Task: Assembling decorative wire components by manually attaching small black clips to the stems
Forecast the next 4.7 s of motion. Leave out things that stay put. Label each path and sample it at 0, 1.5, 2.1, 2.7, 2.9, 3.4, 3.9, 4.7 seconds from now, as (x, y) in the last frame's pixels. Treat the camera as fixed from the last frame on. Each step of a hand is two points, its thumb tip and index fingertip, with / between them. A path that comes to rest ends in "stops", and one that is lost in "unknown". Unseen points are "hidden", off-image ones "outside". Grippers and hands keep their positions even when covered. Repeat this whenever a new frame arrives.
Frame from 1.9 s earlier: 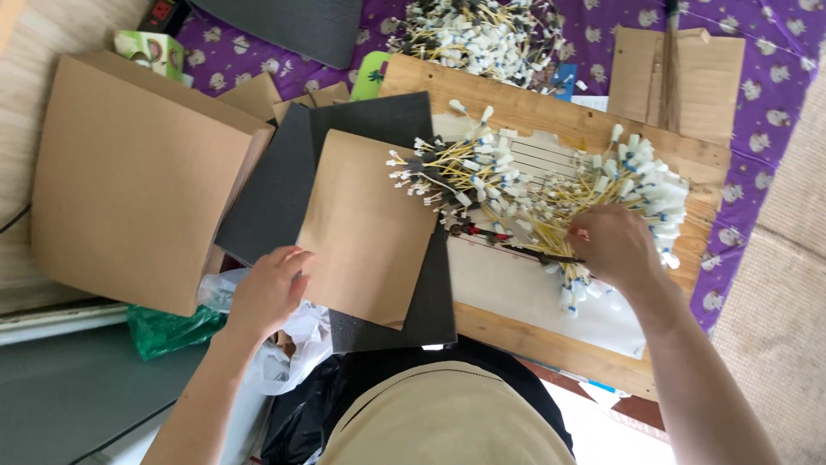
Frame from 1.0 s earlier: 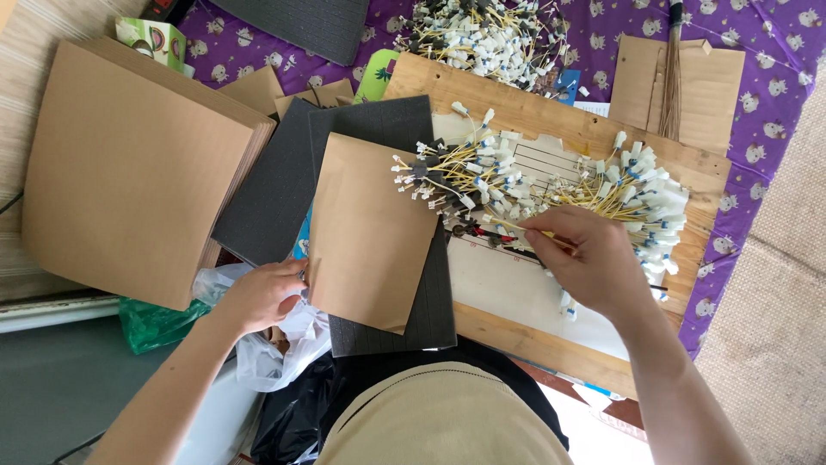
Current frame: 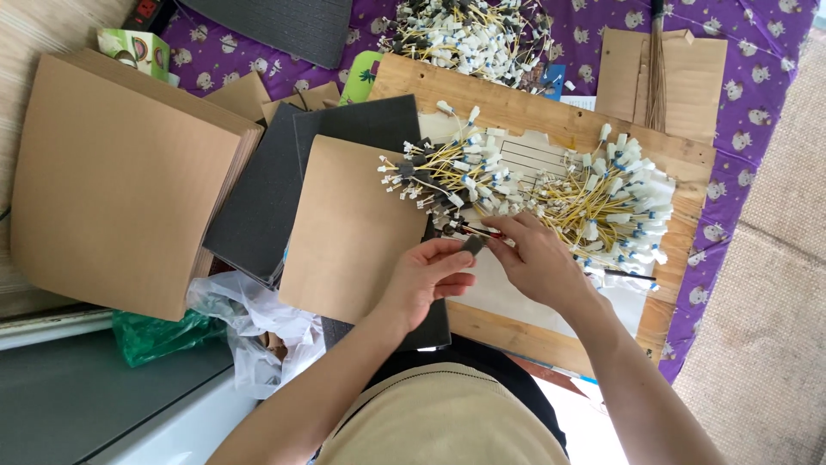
single yellow wire with white connectors: (490, 234) (503, 243) (497, 252) (500, 263) (487, 268) (498, 272) (479, 244) hidden
small black foam pad: (472, 245) (483, 246) (479, 247) (479, 260) (470, 265) (475, 269) (467, 242) hidden
left hand: (471, 258)/(466, 247) (490, 265)/(493, 219) (493, 262)/(492, 249) (472, 259)/(464, 183) (464, 254)/(462, 213) (475, 261)/(471, 205) (466, 245)/(472, 222) (368, 157)/(371, 156)
right hand: (490, 239)/(482, 223) (506, 246)/(504, 247) (500, 249)/(497, 248) (496, 260)/(494, 265) (492, 264)/(486, 269) (489, 273)/(488, 273) (478, 252)/(478, 254) (432, 217)/(445, 133)

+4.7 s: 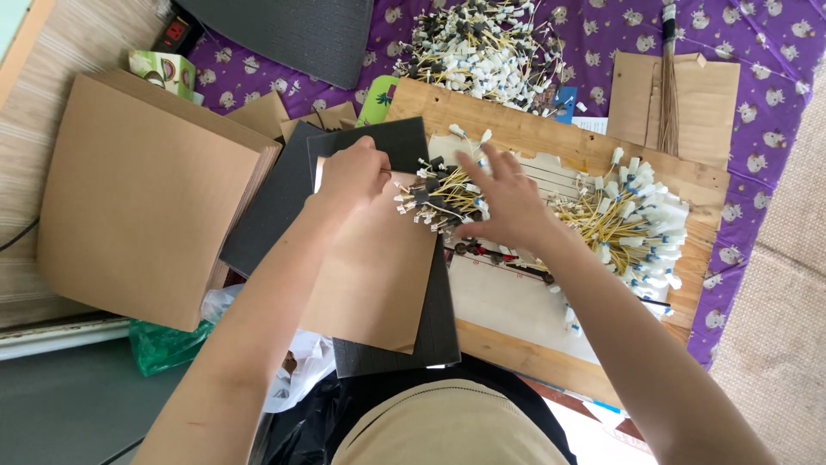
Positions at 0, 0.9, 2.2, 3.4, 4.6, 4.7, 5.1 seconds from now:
brown backing sheet with black foam pads: (370, 256) (372, 244) (368, 218) (245, 254) (402, 284) (396, 278) (396, 278)
bundle of yellow wires with black pads: (449, 194) (476, 121) outside hidden hidden hidden hidden
single yellow wire with white connectors: hidden hidden hidden hidden (629, 186) (597, 201) (490, 251)
left hand: (383, 176)/(386, 174) (382, 176)/(383, 172) (390, 171)/(384, 169) (189, 271)/(164, 239) (443, 220)/(447, 209) (443, 222)/(443, 211) (451, 234)/(436, 205)
right hand: (445, 237)/(459, 155) (463, 152)/(478, 122) (502, 49)/(513, 12) (678, 193)/(659, 165) (631, 203)/(629, 190) (600, 214)/(596, 201) (499, 260)/(497, 258)

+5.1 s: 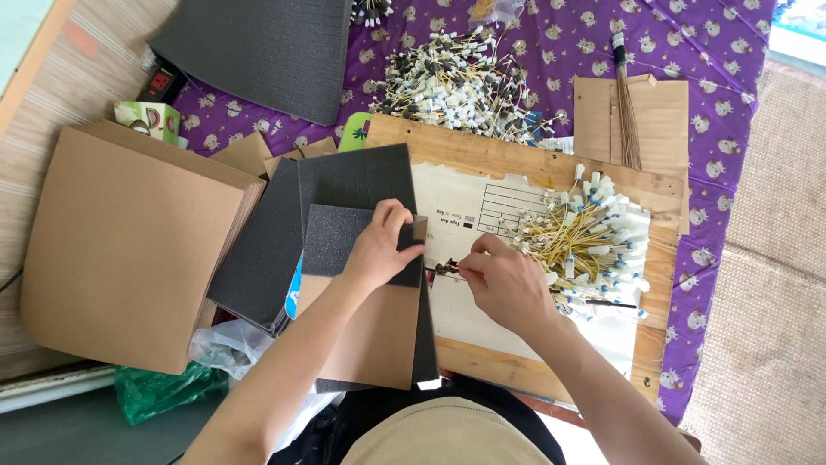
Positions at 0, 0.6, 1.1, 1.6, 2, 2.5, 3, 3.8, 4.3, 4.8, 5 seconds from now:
single yellow wire with white connectors: (458, 266) (465, 271) (467, 270) (468, 270) (480, 277) (489, 294) (480, 296) (494, 336) (476, 318) stops
small black foam pad: (417, 230) (454, 284) (459, 277) (464, 276) (467, 276) (471, 294) (468, 291) (473, 331) (452, 308) stops
left hand: (423, 253)/(406, 226) (442, 292)/(443, 286) (457, 287)/(451, 283) (467, 276)/(455, 280) (460, 281)/(459, 307) (453, 260)/(485, 284) (448, 271)/(464, 264) (482, 342)/(500, 306) (428, 295)/(435, 286) (410, 271)/(409, 254) (410, 274)/(400, 257)
right hand: (467, 273)/(465, 272) (480, 274)/(467, 265) (480, 274)/(468, 264) (481, 274)/(470, 266) (484, 274)/(481, 272) (488, 294)/(493, 301) (491, 299)/(485, 309) (488, 335)/(483, 346) (524, 277)/(540, 273) (532, 259)/(537, 254) (565, 249)/(558, 237)

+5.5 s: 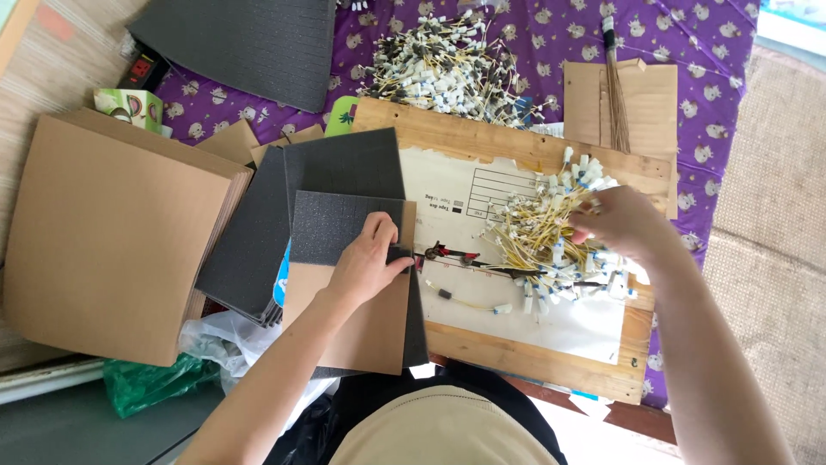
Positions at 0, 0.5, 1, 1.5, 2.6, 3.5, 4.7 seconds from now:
small bunch of yellow wires: (587, 226) (525, 253) (488, 250) (480, 243) (494, 247) (504, 244) (507, 253)
small black foam pad: (401, 256) (409, 235) (405, 244) (428, 264) (454, 262) (451, 254) (459, 260)
left hand: (406, 263)/(390, 244) (406, 239)/(395, 235) (400, 247)/(390, 243) (422, 276)/(420, 263) (456, 268)/(446, 268) (440, 244)/(457, 266) (466, 277)/(447, 212)
right hand: (571, 220)/(572, 225) (495, 236)/(495, 234) (453, 255)/(454, 248) (462, 255)/(464, 250) (473, 265)/(474, 259) (464, 251)/(471, 245) (472, 261)/(478, 257)

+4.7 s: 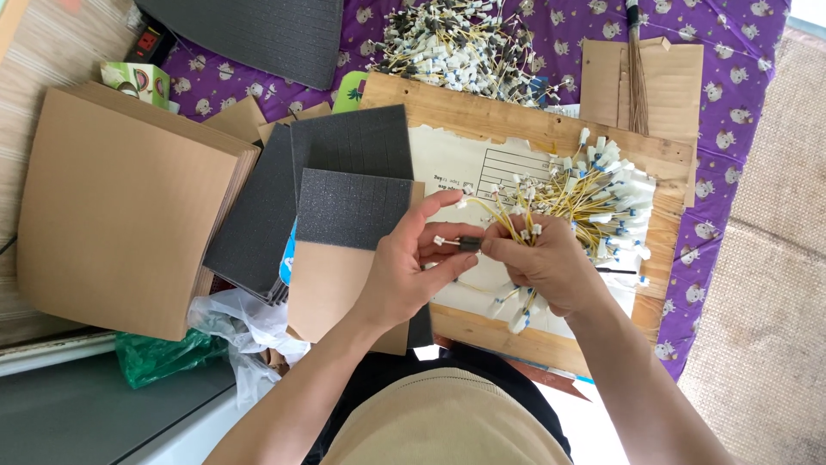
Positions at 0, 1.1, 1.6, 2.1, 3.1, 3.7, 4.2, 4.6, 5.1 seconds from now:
small bunch of yellow wires: (519, 239) (487, 241) (489, 248) (508, 245) (515, 243) (512, 244) (504, 249) stops
small black foam pad: (469, 244) hidden hidden hidden (475, 251) (479, 248) (475, 256) (471, 262) (466, 271)
small black foam pad: hidden hidden hidden hidden (406, 197) (462, 245) stops
left hand: (475, 262)/(458, 195) (404, 238)/(399, 224) (421, 221)/(423, 215) (396, 220)/(407, 190) (409, 204)/(391, 200) (461, 250)/(452, 257) (471, 237)/(453, 256) (461, 248)/(444, 268) (461, 247)/(442, 265)
right hand: (482, 246)/(488, 242) (469, 238)/(465, 234) (476, 245)/(471, 238) (484, 249)/(485, 239) (484, 254)/(488, 240) (494, 258)/(490, 248) (486, 254)/(485, 244) (483, 255)/(484, 250) (476, 257)/(478, 256)

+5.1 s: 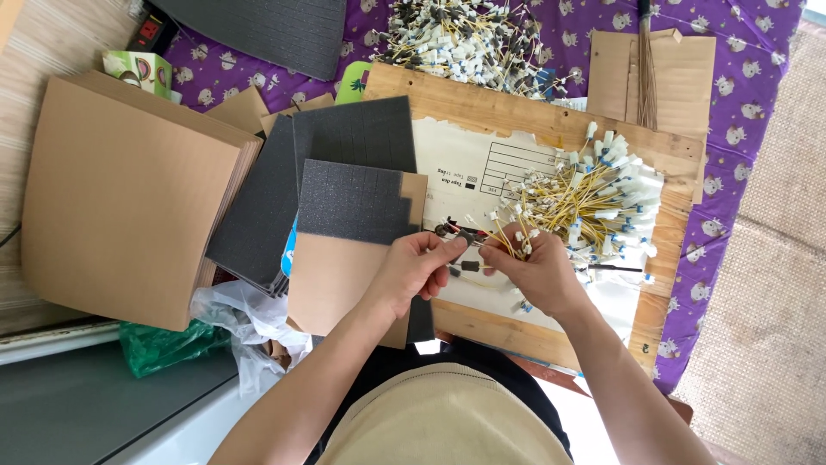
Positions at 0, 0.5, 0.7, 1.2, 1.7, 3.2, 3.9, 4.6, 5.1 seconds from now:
small bunch of yellow wires: (512, 244) (517, 243) (527, 234) (528, 244) (527, 249) (509, 272) (506, 279) (513, 266) (532, 276)
small black foam pad: (470, 266) (471, 279) (484, 262) (488, 281) (486, 281) (479, 311) (477, 318) (486, 302) hidden
small black foam pad: (467, 238) (465, 238) (472, 236) (478, 234) (470, 239) (458, 273) (455, 277) (472, 274) (466, 283)
left hand: (465, 242)/(445, 260) (477, 251)/(458, 258) (461, 247)/(447, 263) (465, 258)/(475, 239) (464, 255)/(469, 234) (459, 264)/(474, 224) (449, 265)/(459, 227) (468, 281)/(482, 242) (465, 287)/(471, 274)
right hand: (481, 252)/(483, 251) (481, 250)/(484, 246) (492, 243)/(499, 239) (492, 259)/(501, 249) (483, 262)/(491, 253) (478, 281)/(478, 275) (478, 283)/(477, 279) (478, 276)/(483, 268) (512, 250)/(495, 254)

